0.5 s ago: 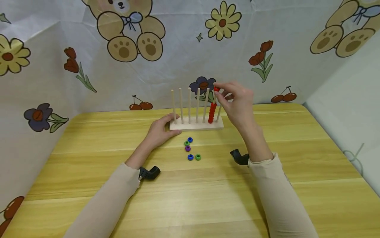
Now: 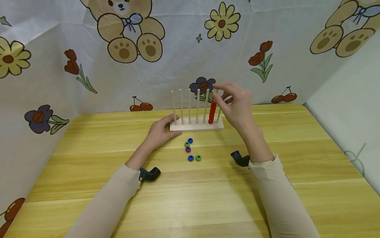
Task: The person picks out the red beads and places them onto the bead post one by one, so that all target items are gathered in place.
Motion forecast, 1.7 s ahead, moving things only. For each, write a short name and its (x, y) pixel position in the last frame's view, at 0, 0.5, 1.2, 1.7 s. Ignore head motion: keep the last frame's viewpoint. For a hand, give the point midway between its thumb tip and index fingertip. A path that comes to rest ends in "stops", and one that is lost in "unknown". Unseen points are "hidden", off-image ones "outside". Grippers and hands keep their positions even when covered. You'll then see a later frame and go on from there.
right hand: (216, 90) (222, 95) (230, 115) (232, 115)

